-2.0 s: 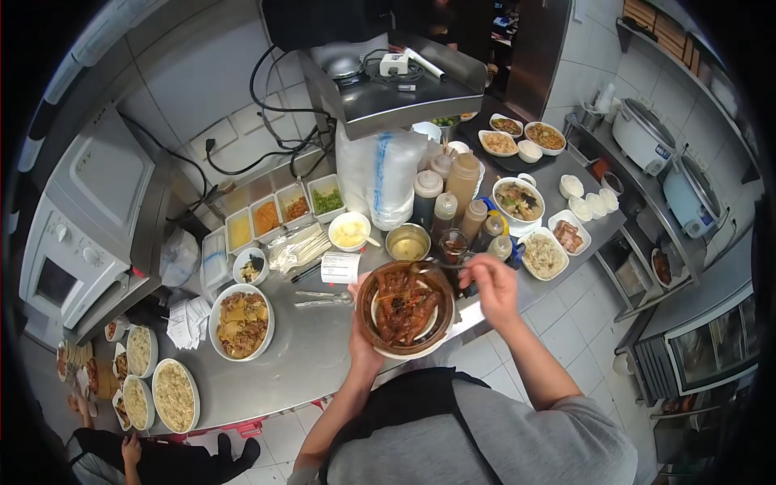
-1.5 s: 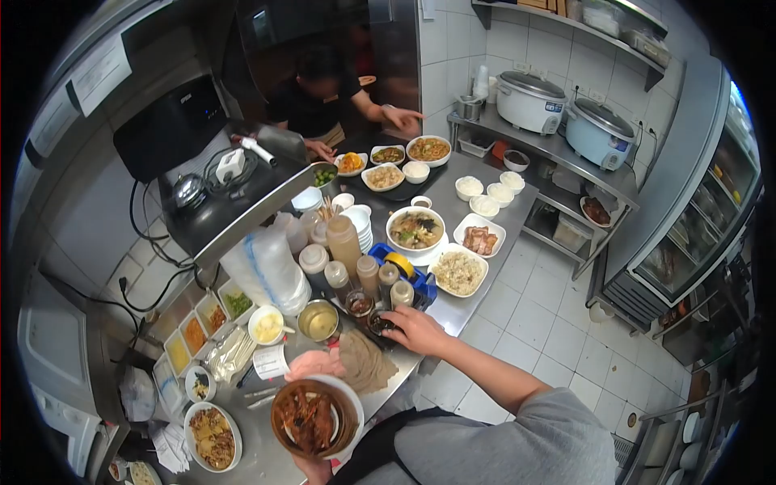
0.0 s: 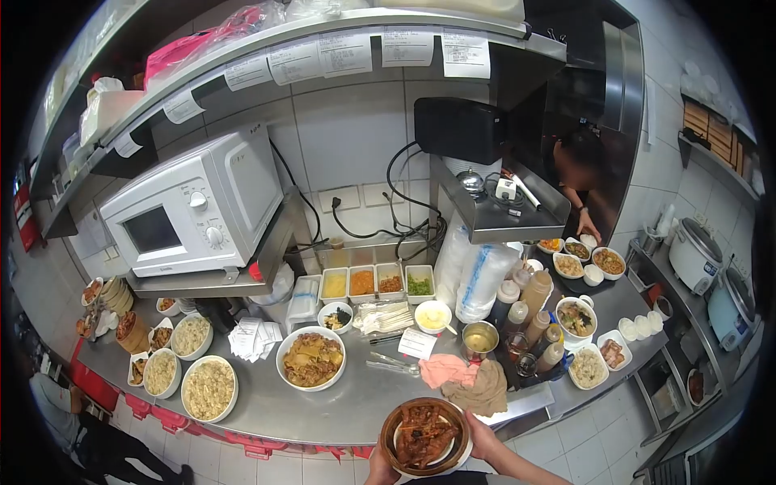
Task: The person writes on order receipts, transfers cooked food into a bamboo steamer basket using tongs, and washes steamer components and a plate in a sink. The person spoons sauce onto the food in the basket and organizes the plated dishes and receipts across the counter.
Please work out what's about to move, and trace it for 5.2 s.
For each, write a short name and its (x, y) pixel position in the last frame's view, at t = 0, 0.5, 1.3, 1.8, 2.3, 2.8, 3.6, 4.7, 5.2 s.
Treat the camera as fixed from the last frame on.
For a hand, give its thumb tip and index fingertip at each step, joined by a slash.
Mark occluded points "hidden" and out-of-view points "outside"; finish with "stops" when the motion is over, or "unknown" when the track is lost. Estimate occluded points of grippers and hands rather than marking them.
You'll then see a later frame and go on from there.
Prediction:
bamboo steamer basket of food on a white plate: (426, 438) (445, 443) (509, 445) hidden hidden hidden hidden outside outside
left hand: (390, 437)/(396, 428) (395, 440)/(413, 434) outside (266, 451)/(274, 452) (217, 434)/(224, 423) (194, 425)/(198, 421) (224, 436)/(229, 428) (218, 436)/(220, 434) (237, 429)/(231, 422)
right hand: (465, 411)/(447, 414) (482, 421)/(466, 419) (543, 430)/(523, 435) unknown

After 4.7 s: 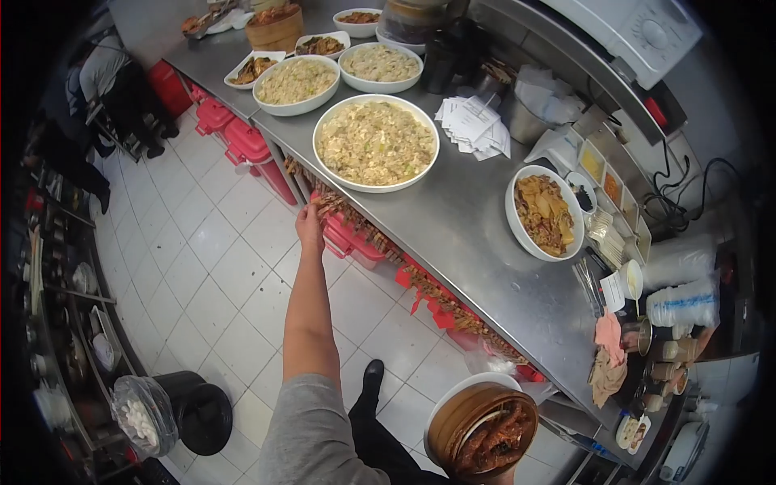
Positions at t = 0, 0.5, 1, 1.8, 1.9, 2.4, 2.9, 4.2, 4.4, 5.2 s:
bamboo steamer basket of food on a white plate: (481, 429) (492, 426) (508, 397) (505, 441) (505, 446) outside outside (635, 462) (635, 459) (644, 459)
wooden clothespin: (325, 206) hidden hidden hidden hidden (572, 472) (609, 461) (651, 440) (643, 439) (636, 442)
left hand: (313, 203)/(316, 202) (347, 209)/(345, 196) (308, 194)/(316, 190) (318, 237)/(325, 232) (367, 278)/(375, 272) (587, 469)/(581, 468) (621, 460)/(616, 458) (661, 437)/(656, 438) (652, 437)/(647, 438) (644, 437)/(641, 437)
right hand: (507, 430)/(495, 419) (518, 439)/(511, 428) (540, 416)/(532, 403) (538, 448)/(532, 435) (532, 460)/(535, 446) outside outside (636, 476)/(638, 469) (637, 474)/(637, 468) (646, 472)/(648, 466)

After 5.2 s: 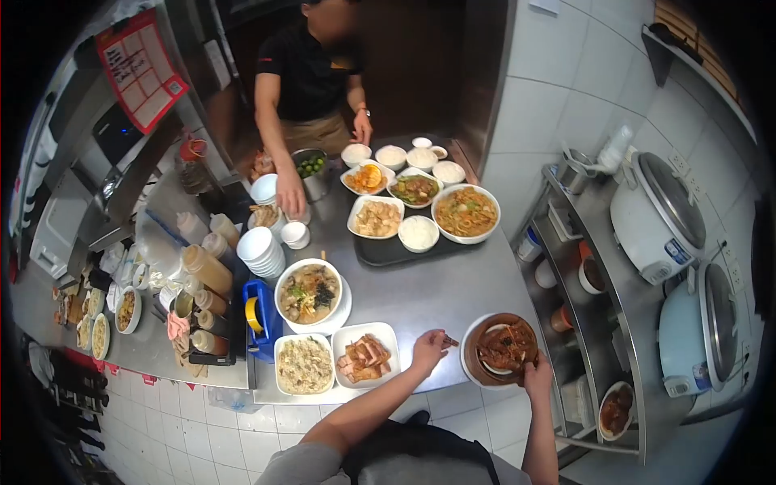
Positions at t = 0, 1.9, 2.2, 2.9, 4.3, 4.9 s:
bamboo steamer basket of food on a white plate: (501, 349) (482, 328) stops
wooden clothespin: (450, 342) (452, 305) stops
white order receipt: (39, 159) (39, 159) (39, 159) hidden (332, 230) (327, 230)

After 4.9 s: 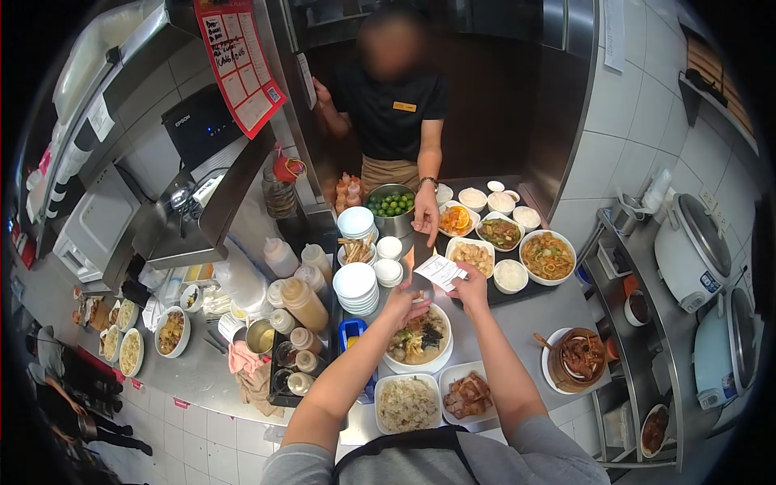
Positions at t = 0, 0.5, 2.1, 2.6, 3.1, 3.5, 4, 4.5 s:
white order receipt: (441, 272) (439, 274) hidden hidden (100, 400) (63, 262) (86, 138) (86, 141)

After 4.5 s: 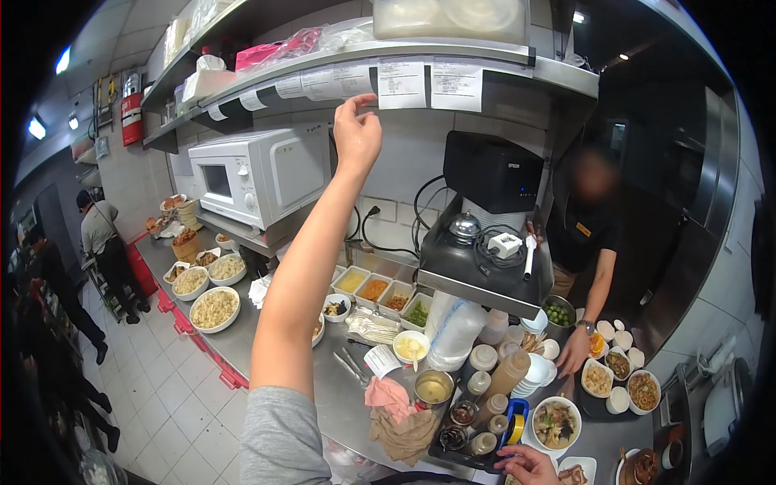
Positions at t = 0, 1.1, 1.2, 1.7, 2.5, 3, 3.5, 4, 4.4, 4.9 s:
stack of paper receipts: (259, 291) (259, 291) (259, 291) (259, 291) (259, 291) (259, 291) (259, 291) (259, 291) (269, 289) (288, 354)
left hand: (371, 117)/(374, 99) (498, 96)/(506, 67) (496, 104)/(505, 73) (437, 231)/(444, 213) (435, 260)/(439, 222) (430, 260)/(430, 222) (431, 262)/(426, 230) (258, 271)/(250, 266) (260, 278)/(261, 278) (282, 332)/(284, 331)
right hand: (509, 463)/(505, 449) (523, 477)/(521, 463) (523, 477)/(521, 463) (527, 470)/(522, 457) (646, 310)/(672, 259) (589, 370)/(583, 363) (572, 442)/(570, 432) (377, 422)/(381, 408) (383, 421)/(387, 418) (342, 401)/(346, 396)

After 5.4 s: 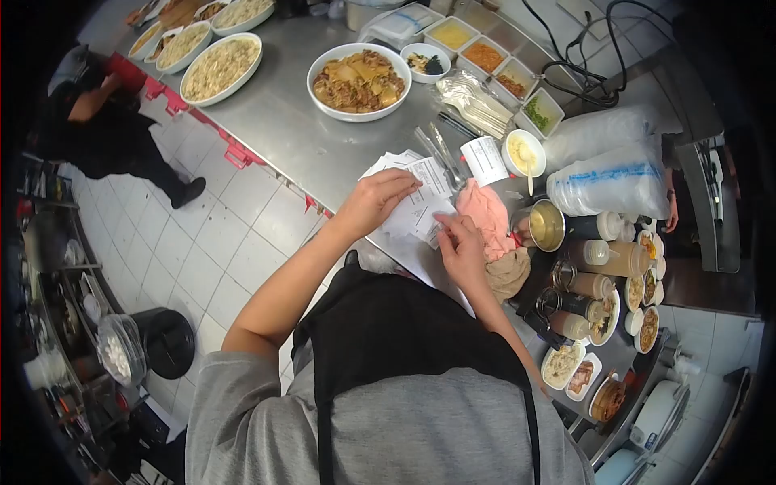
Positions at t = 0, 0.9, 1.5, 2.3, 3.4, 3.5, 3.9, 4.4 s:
stack of paper receipts: (412, 198) (399, 208) (389, 205) (399, 202) stops
order receipt with handwriting: hidden (433, 192) (421, 184) (444, 165) stops
left hand: (412, 198)/(416, 182) (392, 187)/(392, 181) (363, 190)/(357, 183) (381, 169)/(379, 161) (391, 182)/(386, 176) (392, 186)/(389, 181) (389, 198)/(385, 196) (387, 200)/(385, 195)
right hand: (442, 236)/(439, 220) (436, 220)/(432, 205) (444, 196)/(439, 197) (424, 192)/(428, 177) (424, 202)/(429, 189) stops

